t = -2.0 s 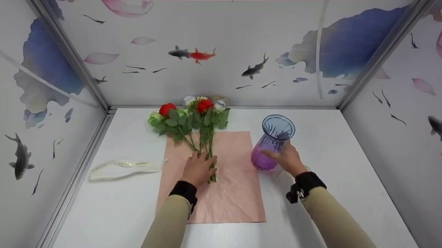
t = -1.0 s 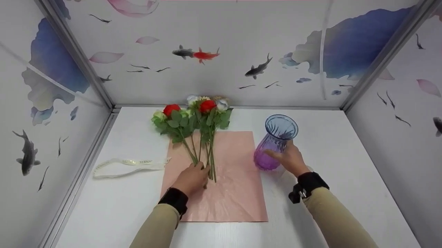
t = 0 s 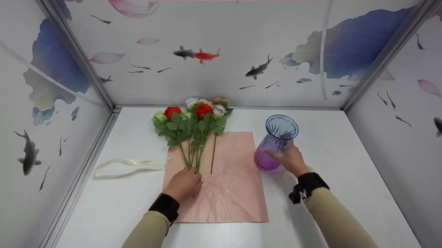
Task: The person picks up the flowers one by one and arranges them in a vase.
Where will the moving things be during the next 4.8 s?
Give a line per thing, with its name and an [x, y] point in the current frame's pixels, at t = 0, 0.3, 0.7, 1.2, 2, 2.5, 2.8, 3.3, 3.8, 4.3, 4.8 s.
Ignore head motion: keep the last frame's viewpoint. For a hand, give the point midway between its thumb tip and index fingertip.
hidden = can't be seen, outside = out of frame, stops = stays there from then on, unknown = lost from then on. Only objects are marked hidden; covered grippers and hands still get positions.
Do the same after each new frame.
yellow sunflower with stem: [217, 127] [217, 127] [217, 127] [217, 127] [218, 126] [218, 126] [222, 124] [235, 127] [231, 134] [226, 149] [219, 153]
left hand: [204, 182] [202, 180] [213, 171] [217, 170] [215, 169] [215, 161] [214, 158] [211, 158] [199, 167] [178, 179] [165, 183]

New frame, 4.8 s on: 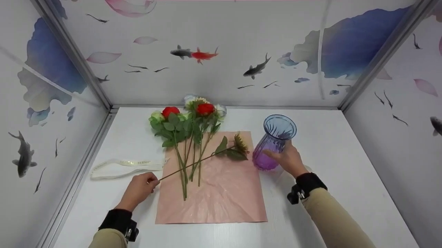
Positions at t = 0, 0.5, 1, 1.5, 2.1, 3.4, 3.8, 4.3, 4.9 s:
yellow sunflower with stem: [218, 153] [213, 155] [213, 155] [213, 155] [214, 155] [212, 163] [216, 150] [220, 127] [199, 112]
left hand: [163, 183] [155, 184] [166, 172] [192, 160] [207, 161] [204, 170] [207, 155] [207, 141] [200, 128]

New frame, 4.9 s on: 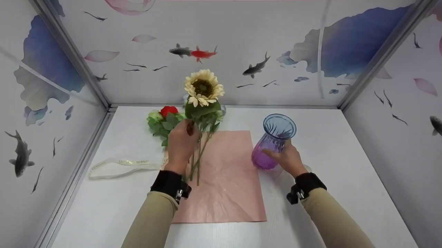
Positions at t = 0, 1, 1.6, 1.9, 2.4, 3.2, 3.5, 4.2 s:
yellow sunflower with stem: [198, 112] [170, 115] [171, 114] [171, 112] [170, 104] [182, 100] [195, 99] [217, 101]
left hand: [199, 128] [193, 125] [194, 122] [195, 118] [198, 112] [212, 107] [220, 109] [239, 113]

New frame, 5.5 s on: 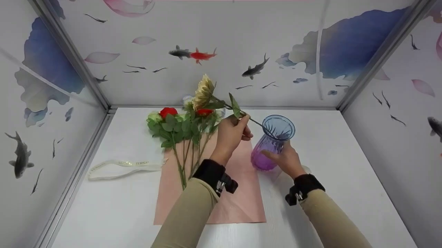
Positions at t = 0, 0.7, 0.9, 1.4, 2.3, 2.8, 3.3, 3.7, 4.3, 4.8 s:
yellow sunflower with stem: [233, 109] [250, 112] [251, 114] [258, 115] [263, 114] stops
left hand: [251, 124] [263, 125] [265, 126] [269, 126] [261, 134] [241, 138] [226, 140] [217, 141] [209, 150] [204, 158]

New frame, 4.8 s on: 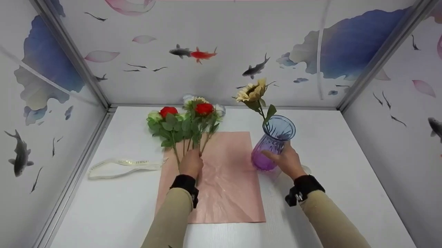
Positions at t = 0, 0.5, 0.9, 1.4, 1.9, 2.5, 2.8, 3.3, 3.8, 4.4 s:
red rose with leafy stem: [200, 131] [200, 131] [201, 131] [201, 129] [201, 128] [213, 131] [214, 139] [212, 155] [207, 169] [207, 170]
left hand: [204, 157] [202, 162] [203, 166] [201, 167] [201, 166] [197, 161] [195, 163] [187, 173] stops

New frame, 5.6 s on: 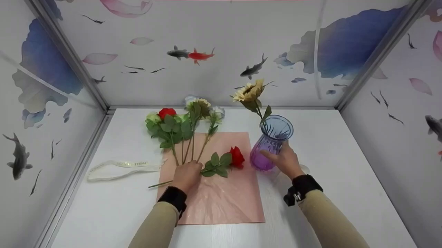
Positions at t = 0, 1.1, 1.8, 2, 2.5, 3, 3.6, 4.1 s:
red rose with leafy stem: [207, 170] [208, 170] [212, 152] [214, 144] [210, 126] [198, 120] [202, 116] [206, 115]
left hand: [202, 170] [203, 171] [204, 159] [206, 154] [211, 141] [216, 137] [227, 133] [231, 129]

